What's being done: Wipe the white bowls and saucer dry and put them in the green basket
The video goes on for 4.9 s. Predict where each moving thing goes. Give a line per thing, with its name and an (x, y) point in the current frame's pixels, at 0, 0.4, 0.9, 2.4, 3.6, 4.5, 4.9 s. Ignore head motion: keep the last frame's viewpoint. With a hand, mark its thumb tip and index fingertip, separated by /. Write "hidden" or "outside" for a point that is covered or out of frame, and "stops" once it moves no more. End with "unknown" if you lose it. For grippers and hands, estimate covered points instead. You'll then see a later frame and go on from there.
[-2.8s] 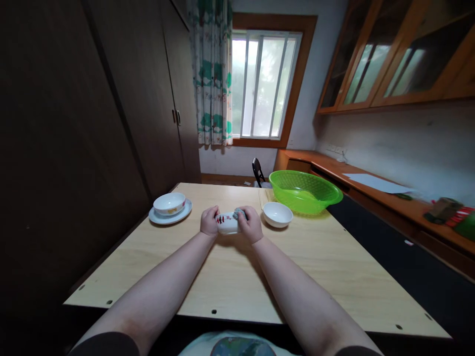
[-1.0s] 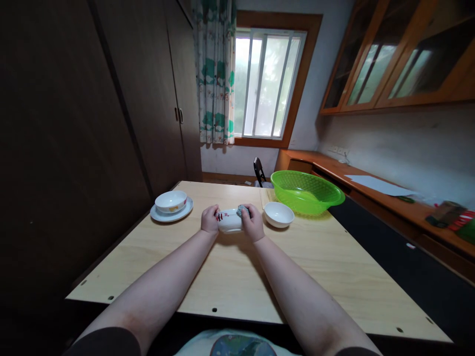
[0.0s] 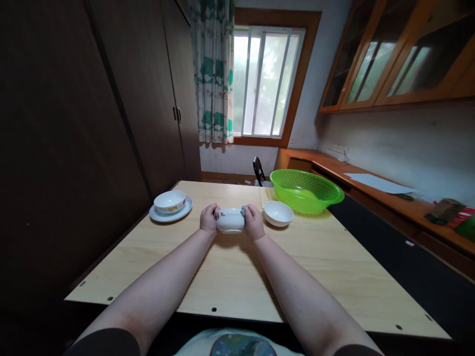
white bowl with red and black pattern: (230, 220) (232, 219) (231, 222) (232, 216) (233, 217) (230, 210) (226, 209)
small grey-blue wiping cloth: (243, 211) (245, 210) (238, 215) (246, 212) (238, 202) (232, 204) (233, 199)
left hand: (216, 203)/(215, 213) (220, 203)/(220, 212) (228, 205)/(222, 217) (221, 201)/(228, 205) (229, 203)/(231, 207) (220, 199)/(224, 200) (212, 198)/(221, 196)
right hand: (245, 207)/(244, 215) (247, 206)/(247, 217) (238, 212)/(239, 218) (249, 206)/(251, 218) (241, 210)/(237, 200) (231, 218)/(222, 206) (239, 211)/(232, 198)

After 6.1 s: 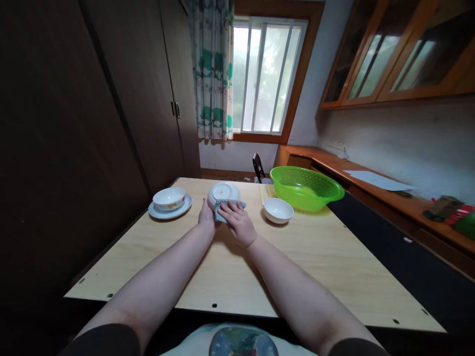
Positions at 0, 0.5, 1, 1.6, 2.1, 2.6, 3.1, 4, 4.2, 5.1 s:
white bowl with red and black pattern: (223, 199) (230, 199) (230, 203) (230, 210) (227, 206) (227, 207) (225, 203) (227, 204) (226, 204) (223, 203)
small grey-blue wiping cloth: (227, 210) (228, 210) (229, 210) (234, 201) (238, 200) (232, 206) (227, 211) (227, 208) (225, 209) (230, 206)
left hand: (207, 196)/(222, 193) (214, 194)/(230, 194) (220, 196)/(223, 197) (223, 199)/(226, 201) (214, 198)/(220, 194) stops
right hand: (227, 220)/(218, 210) (225, 222)/(216, 210) (227, 220)/(217, 208) (238, 212)/(231, 198) (244, 210)/(239, 196) (237, 216)/(230, 201) (226, 222)/(215, 213) (230, 219)/(220, 209) (228, 221)/(219, 211) (234, 213)/(228, 201)

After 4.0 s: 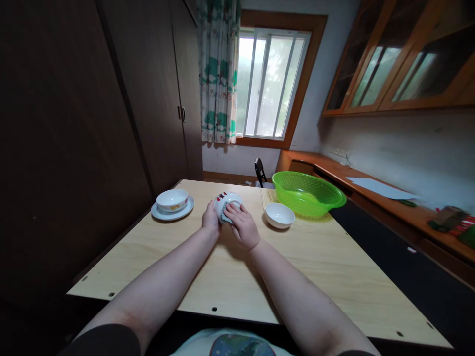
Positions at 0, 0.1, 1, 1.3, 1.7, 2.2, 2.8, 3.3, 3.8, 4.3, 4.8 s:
right hand: (231, 222)/(222, 212) (230, 224)/(221, 214) (236, 217)/(230, 204) (237, 216)/(230, 203) (235, 220)/(227, 207) (232, 222)/(223, 211) (232, 222)/(224, 211) (233, 222)/(224, 211) (237, 219)/(230, 206) (234, 220)/(226, 209) (234, 220)/(226, 211)

